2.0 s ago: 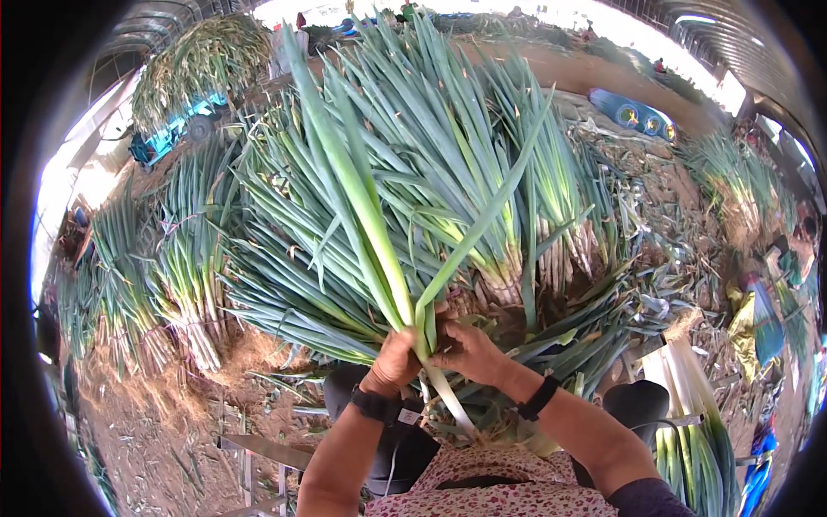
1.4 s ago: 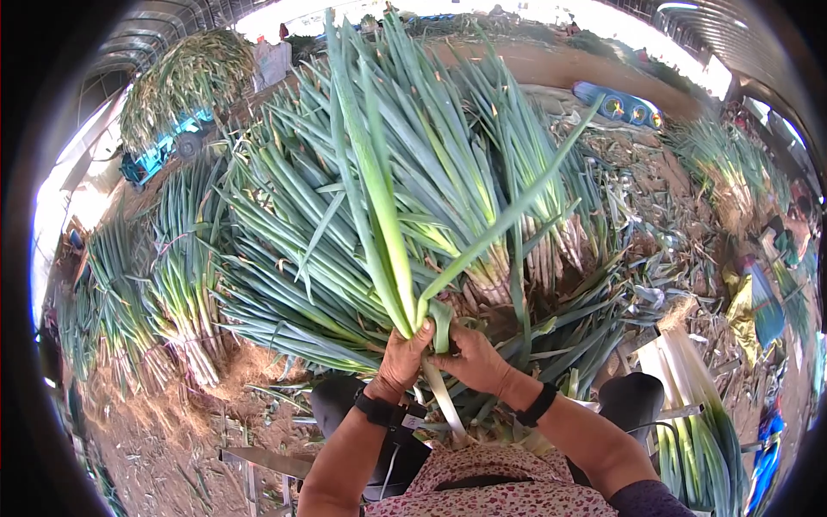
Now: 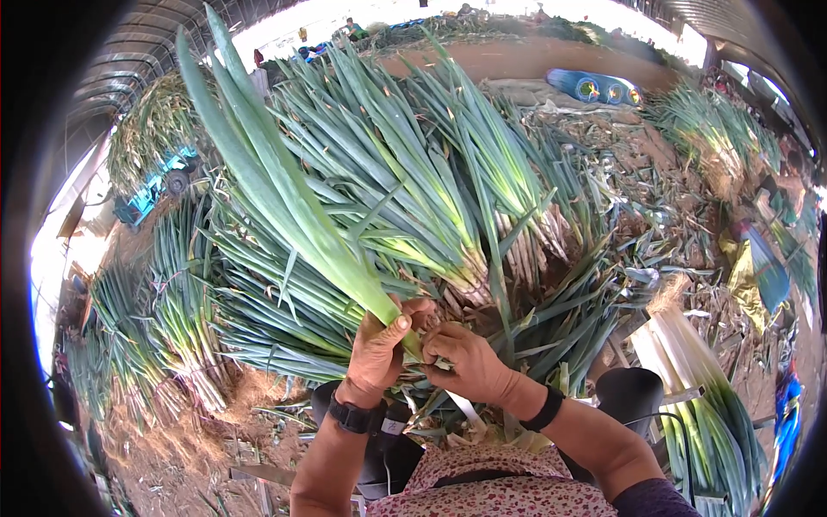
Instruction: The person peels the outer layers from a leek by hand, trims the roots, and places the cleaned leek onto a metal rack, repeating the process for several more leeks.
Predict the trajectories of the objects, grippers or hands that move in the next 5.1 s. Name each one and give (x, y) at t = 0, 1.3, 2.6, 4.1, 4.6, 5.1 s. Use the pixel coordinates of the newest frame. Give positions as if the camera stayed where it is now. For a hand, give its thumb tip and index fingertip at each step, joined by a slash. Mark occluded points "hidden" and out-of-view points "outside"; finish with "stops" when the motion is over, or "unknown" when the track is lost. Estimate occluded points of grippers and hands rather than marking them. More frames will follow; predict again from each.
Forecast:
leek with slender white stalk: (372, 297) (223, 334) (208, 374) outside outside outside
left hand: (404, 319)/(403, 304) (224, 315)/(219, 320) (217, 375)/(216, 358) outside outside outside
right hand: (427, 368)/(431, 357) (424, 435)/(413, 412) (381, 429)/(383, 425) (427, 346)/(426, 348) (452, 360)/(451, 356) (454, 370)/(455, 366)

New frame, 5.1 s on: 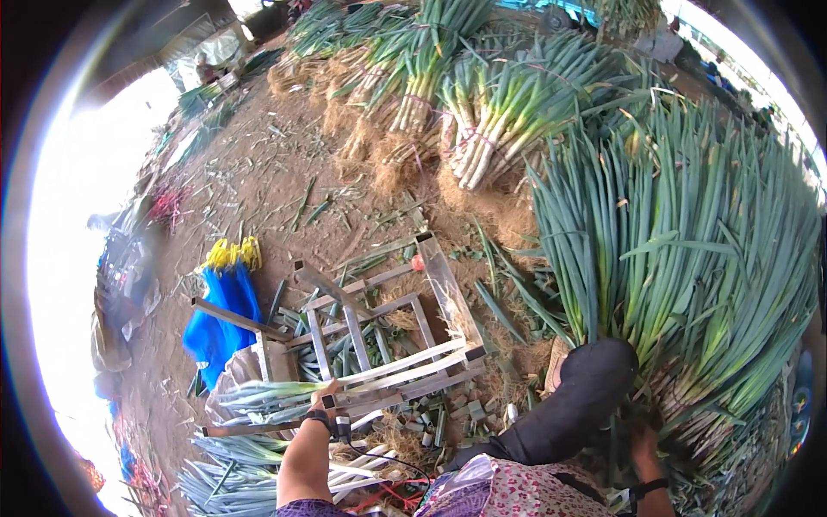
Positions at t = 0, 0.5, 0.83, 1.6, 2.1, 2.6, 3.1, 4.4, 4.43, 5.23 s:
leek with slender white stalk: (331, 385) (333, 387) (338, 387) (338, 378) (345, 381) (346, 375) hidden hidden hidden hidden
leek with broad leaves and curved stalk: hidden hidden hidden hidden hidden hidden hidden (717, 407) (722, 408) (709, 364)
left hand: (336, 384)/(340, 391) (356, 397)/(348, 380) (362, 402)/(355, 384) (352, 383)/(345, 374) (348, 385)/(347, 381) (338, 363)/(352, 363) (343, 254)/(348, 240) (713, 369)/(711, 370) (715, 371)/(713, 371) (723, 374)/(719, 370)
right hand: (631, 427)/(631, 423) (622, 439)/(622, 434) (616, 447)/(616, 444) (611, 456)/(612, 453) (610, 456)/(610, 455) (594, 459)/(595, 457) (617, 458)/(622, 452) (709, 408)/(702, 401) (713, 409)/(705, 401) (665, 422)/(668, 424)

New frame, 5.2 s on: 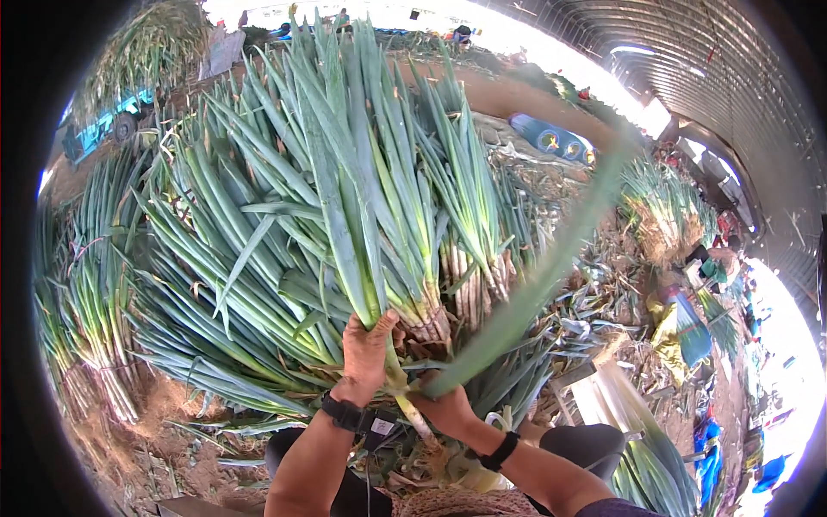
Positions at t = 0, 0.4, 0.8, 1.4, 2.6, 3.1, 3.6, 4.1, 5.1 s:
leek with broad leaves and curved stalk: (375, 317) (371, 308) (395, 313) (386, 308) (383, 319) (359, 309) (391, 319) (393, 322) (374, 323)
left hand: (391, 314)/(387, 313) (355, 296)/(382, 289) (378, 305)/(404, 302) (403, 310)/(389, 302) (403, 320)/(390, 305) (383, 305)/(370, 294) (410, 320)/(405, 314) (409, 323)/(410, 318) (362, 308)/(391, 316)
right hand: (411, 396)/(420, 387) (427, 395)/(438, 370) (410, 367)/(423, 354) (415, 401)/(420, 385) (407, 373)/(400, 365) (414, 454)/(418, 446) (416, 370)/(413, 364) (420, 374)/(417, 369) (425, 399)/(424, 396)

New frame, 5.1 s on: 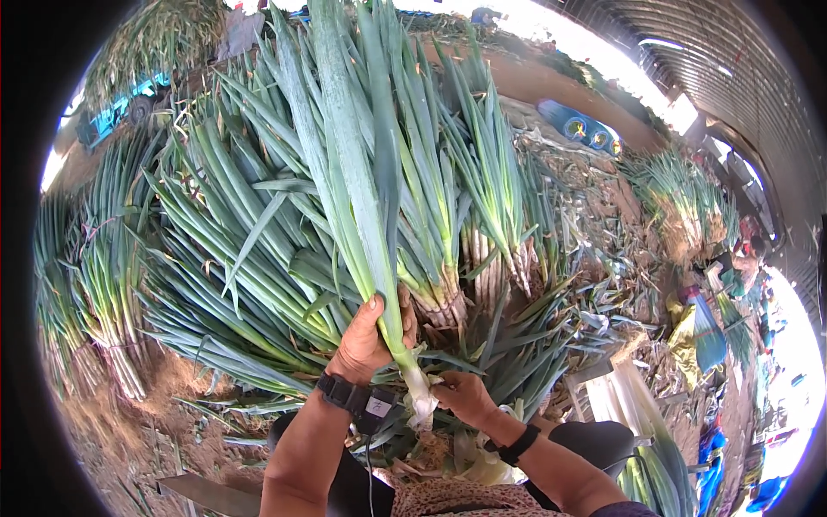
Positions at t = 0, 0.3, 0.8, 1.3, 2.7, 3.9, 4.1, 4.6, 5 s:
leek with broad leaves and curved stalk: (385, 310) (366, 311) (354, 280) (191, 256) (279, 291) (222, 280) (201, 285) (265, 344) (245, 342)
left hand: (370, 296)/(402, 304) (334, 294)/(393, 302) (375, 285)/(386, 292) (198, 232)/(219, 245) (302, 295)/(291, 271) (239, 280)/(236, 260) (224, 293)/(221, 265) (305, 374)/(297, 328) (274, 392)/(301, 341)
right hand: (434, 390)/(433, 388) (440, 399)/(434, 399) (457, 362)/(455, 371) (485, 449)/(478, 429) (390, 416)/(387, 396) (470, 469)/(468, 463) (473, 463)/(466, 454) (368, 429)/(366, 423) (376, 399)/(374, 394)

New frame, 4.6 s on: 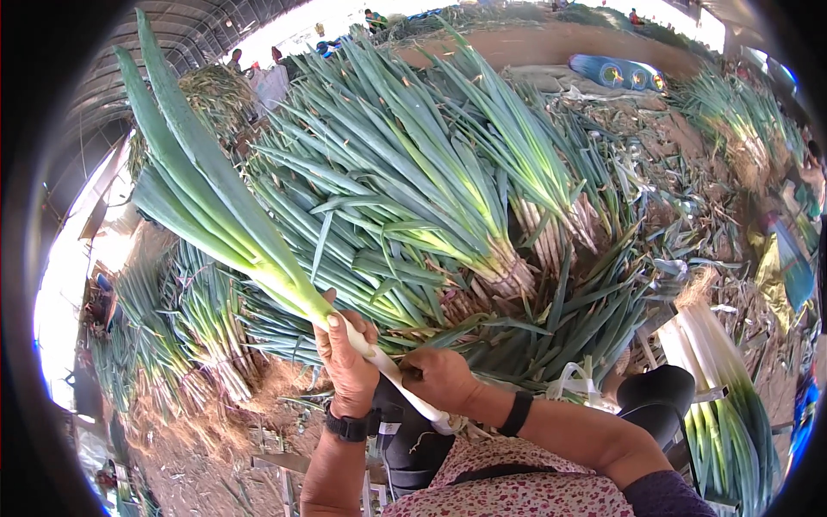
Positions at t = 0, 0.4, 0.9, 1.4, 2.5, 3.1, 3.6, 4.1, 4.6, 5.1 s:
leek with broad leaves and curved stalk: (314, 308) (309, 313) (299, 303) (289, 300) (290, 322) (279, 320) (346, 319) (237, 439) outside hidden
left hand: (329, 316)/(332, 293) (311, 330)/(336, 302) (307, 313)/(328, 292) (310, 292)/(307, 282) (299, 310)/(300, 316) (285, 308)/(290, 302) (359, 315)/(364, 302) (225, 425)/(243, 426) outside (203, 444)/(196, 435)
right hand: (406, 374)/(407, 371) (427, 357)/(428, 354) (411, 393)/(414, 377) (455, 435)/(458, 426) (577, 422)/(554, 411) (490, 407)/(484, 408) (412, 371)/(405, 333) (572, 319)/(571, 310) (572, 327)/(573, 326) (565, 340)/(565, 335)

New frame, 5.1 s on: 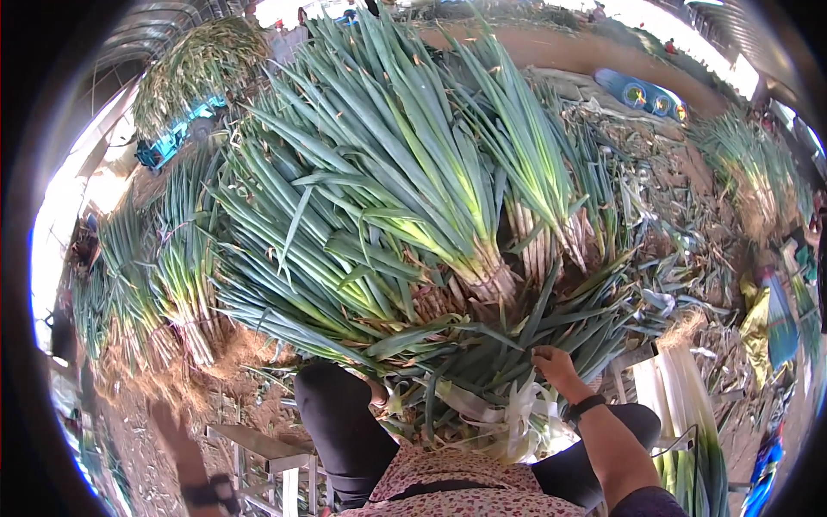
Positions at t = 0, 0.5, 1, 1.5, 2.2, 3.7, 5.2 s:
leek with loose yellowish outer leaves: hidden hidden (340, 333) (365, 358) (332, 291) (388, 291) (327, 260)
left hand: (154, 412)/(149, 400) (314, 291)/(319, 294) (267, 293)/(275, 289) (279, 291)/(289, 284) (260, 302)/(271, 304) (398, 284)/(386, 271) (326, 258)/(330, 254)
right hand: (534, 359)/(535, 353) (487, 376)/(489, 361) (364, 344)/(361, 336) (414, 378)/(416, 377) (401, 357)/(408, 349) (442, 394)/(443, 378) (491, 394)/(503, 369)

